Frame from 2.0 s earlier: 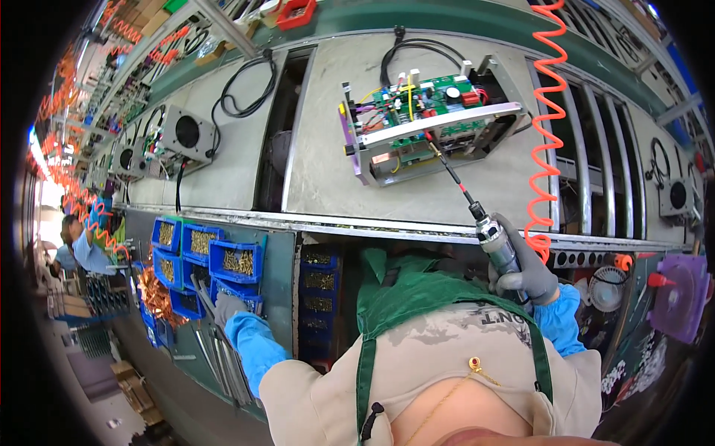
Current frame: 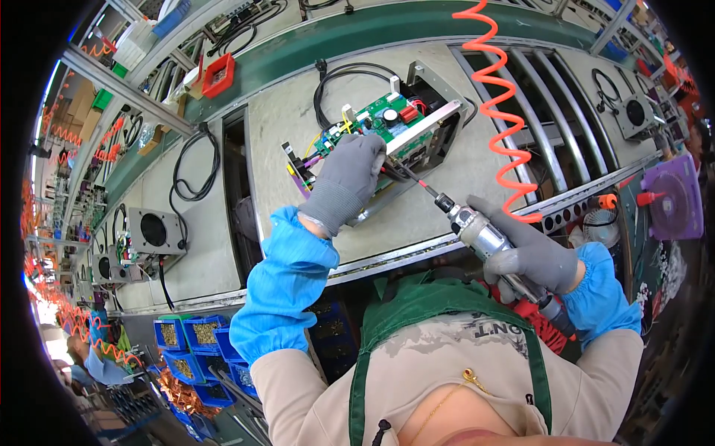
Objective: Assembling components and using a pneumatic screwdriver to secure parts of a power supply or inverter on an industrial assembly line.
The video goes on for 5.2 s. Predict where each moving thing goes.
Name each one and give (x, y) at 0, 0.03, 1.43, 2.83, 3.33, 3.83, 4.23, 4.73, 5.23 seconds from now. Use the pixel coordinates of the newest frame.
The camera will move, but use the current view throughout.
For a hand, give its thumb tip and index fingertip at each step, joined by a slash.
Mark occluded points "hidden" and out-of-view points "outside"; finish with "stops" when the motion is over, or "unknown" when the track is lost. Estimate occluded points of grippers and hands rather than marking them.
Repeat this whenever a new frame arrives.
silver pneumatic screwdriver: (483, 236) (482, 236) (463, 234) (456, 244) (494, 227) (498, 203) (490, 147) (538, 218) (543, 220)
open inverter chassis with green circuit board: (382, 139) (382, 139) (376, 143) (377, 144) (372, 147) (374, 146) (399, 141) (435, 136) (426, 140)
left hand: (380, 156)/(379, 150) (380, 156)/(379, 150) (371, 169)/(378, 149) (379, 167)/(382, 145) (272, 145)/(280, 138) (271, 150)/(289, 146) (355, 203)/(344, 190) (370, 95)/(358, 80) (361, 92)/(355, 87)
right hand: (497, 271)/(477, 207) (495, 270)/(475, 208) (477, 270)/(458, 211) (462, 280)/(454, 218) (502, 243)/(489, 208) (506, 221)/(491, 185) (491, 155)/(479, 128) (554, 210)/(524, 214) (540, 231)/(522, 230)

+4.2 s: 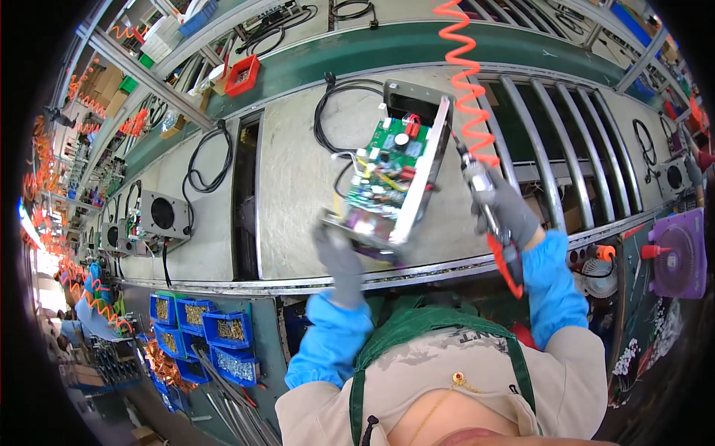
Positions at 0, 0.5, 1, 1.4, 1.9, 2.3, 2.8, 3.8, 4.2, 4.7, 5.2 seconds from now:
silver pneumatic screwdriver: (481, 187) (523, 264) (525, 269) (412, 275) (475, 208) (516, 259) (514, 277) (455, 255) (452, 255) (433, 264) (381, 294)
open inverter chassis with green circuit board: (393, 169) (432, 167) (425, 169) (385, 181) (373, 191) (380, 193) (394, 167) (400, 159) stops
left hand: (338, 225)/(333, 210) (372, 120)/(364, 103) (367, 115)/(362, 108) (317, 150)/(312, 143) (359, 246)/(346, 238) (442, 270)/(425, 249) (474, 200)/(453, 204) (241, 322)/(237, 319) (236, 324)/(235, 321) (235, 317)/(230, 313) (322, 272)/(325, 261)
right hand: (479, 196)/(475, 166) (540, 258)/(510, 258) (519, 279)/(502, 275) (418, 304)/(409, 278) (467, 234)/(461, 220) (505, 286)/(499, 268) (505, 300)/(501, 288) (461, 269)/(464, 257) (455, 268)/(456, 259) (436, 272)/(437, 269) (401, 317)/(376, 276)

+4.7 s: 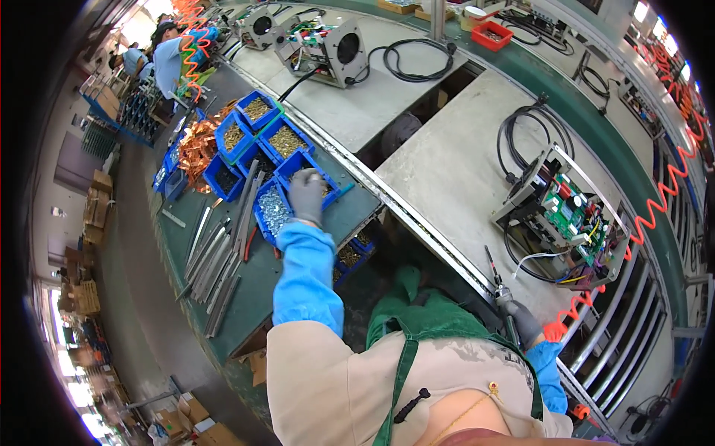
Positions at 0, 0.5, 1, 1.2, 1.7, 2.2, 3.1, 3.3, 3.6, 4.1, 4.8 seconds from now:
silver pneumatic screwdriver: (504, 301) (483, 285) (478, 289) (472, 292) (469, 291) (458, 286) (459, 274) (483, 278) (535, 307) (548, 323) (577, 365)
flat silver metal strip: hidden hidden hidden hidden hidden hidden (235, 188) (275, 161) (449, 214) (462, 227) (478, 220)
brass screw: hidden (452, 215) (446, 215) (443, 215) (434, 216) (413, 211) (422, 196) (459, 186) (553, 218) (578, 241) (641, 293)
left hand: (324, 177)/(322, 170) (446, 224)/(453, 219) (440, 209)/(446, 210) (444, 211)/(450, 213) (429, 210)/(435, 210) (408, 211)/(417, 207) (240, 198)/(236, 199) (277, 163)/(275, 162) (440, 206)/(444, 204) (463, 226)/(466, 222) (467, 228)/(470, 229)
right hand: (504, 308)/(499, 307) (488, 315)/(486, 269) (476, 320)/(480, 276) (469, 323)/(475, 277) (466, 321)/(472, 274) (461, 317)/(458, 270) (459, 305)/(460, 261) (482, 311)/(486, 264) (528, 340)/(542, 292) (546, 355)/(550, 311) (569, 385)/(578, 353)

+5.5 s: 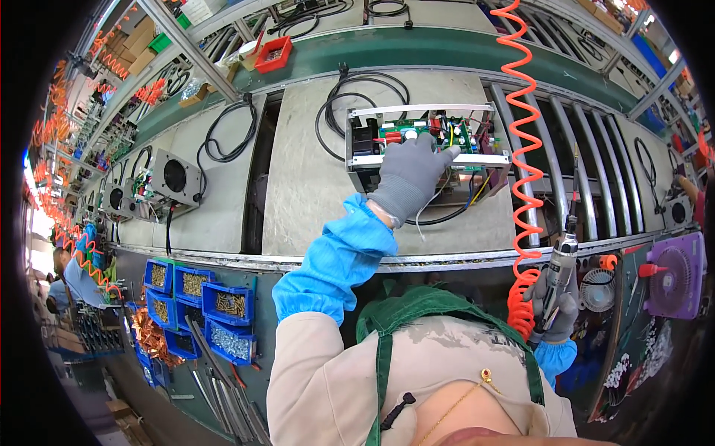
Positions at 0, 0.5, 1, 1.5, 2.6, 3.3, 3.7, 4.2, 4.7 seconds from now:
silver pneumatic screwdriver: (562, 265) (547, 261) (543, 265) (525, 270) (473, 268) (472, 256) stops
flat silver metal strip: (428, 161) (430, 158) (432, 152) (433, 155) (432, 156) (427, 157) (427, 157) (427, 157) (443, 157)
brass screw: (577, 149) (553, 148) (547, 150) (517, 159) (449, 163) hidden hidden hidden hidden
left hand: (435, 167)/(454, 151) (433, 166)/(443, 151) (432, 159)/(442, 143) (436, 162)/(448, 149) (434, 161)/(455, 150) (231, 301)/(224, 297) (225, 328)/(220, 330) (218, 266)/(217, 259) (446, 148)/(448, 144)
right hand: (568, 295)/(557, 252) (550, 295)/(545, 247) (553, 304)/(539, 249) (528, 305)/(524, 249) (484, 288)/(480, 249) (481, 278)/(476, 244) (480, 280)/(473, 251) (479, 282)/(477, 242) (477, 291)/(482, 241)

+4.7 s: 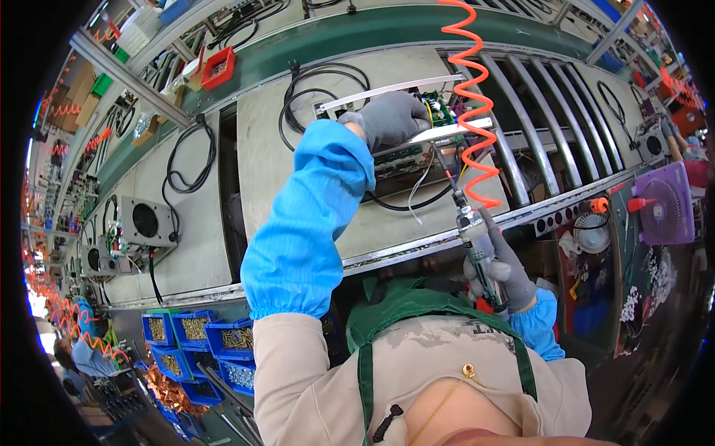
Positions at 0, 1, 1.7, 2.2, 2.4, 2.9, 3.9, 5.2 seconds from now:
silver pneumatic screwdriver: (475, 236) (471, 239) (466, 239) (476, 234) (473, 232) (441, 260) (452, 294) (398, 295)
brass screw: hidden hidden hidden hidden hidden hidden (366, 251) (303, 259)
left hand: (424, 126)/(424, 121) (413, 146)/(418, 129) (421, 153)/(426, 122) (257, 308)/(247, 302) (249, 329)/(240, 328) (243, 327)/(234, 328) (356, 249)/(357, 241) (251, 367)/(244, 363)
right hand: (494, 268)/(481, 214) (478, 278)/(476, 216) (465, 273)/(469, 213) (492, 258)/(473, 232) (493, 255)/(470, 235) (464, 286)/(443, 254) (475, 324)/(439, 273) (423, 326)/(386, 274)

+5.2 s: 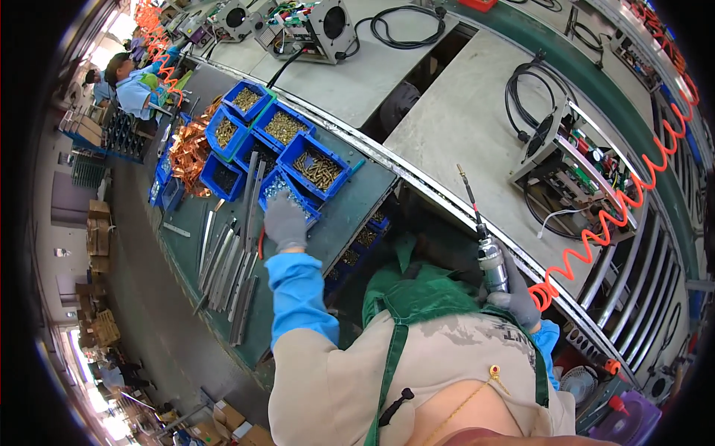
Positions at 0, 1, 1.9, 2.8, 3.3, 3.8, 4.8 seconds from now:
silver pneumatic screwdriver: (492, 263) (541, 273) (522, 246) (532, 239) stops
brass screw: (459, 168) (568, 171) (571, 168) (573, 164) (574, 166) hidden hidden
left hand: (296, 201)/(292, 193) (556, 134)/(556, 131) (572, 151)/(571, 146) (570, 153)/(569, 153) (565, 154)/(569, 156) (559, 161)/(568, 156) (562, 168)/(571, 161)
right hand: (490, 301)/(493, 242) (526, 300)/(552, 256) (513, 259)/(537, 237) (522, 259)/(544, 232) stops

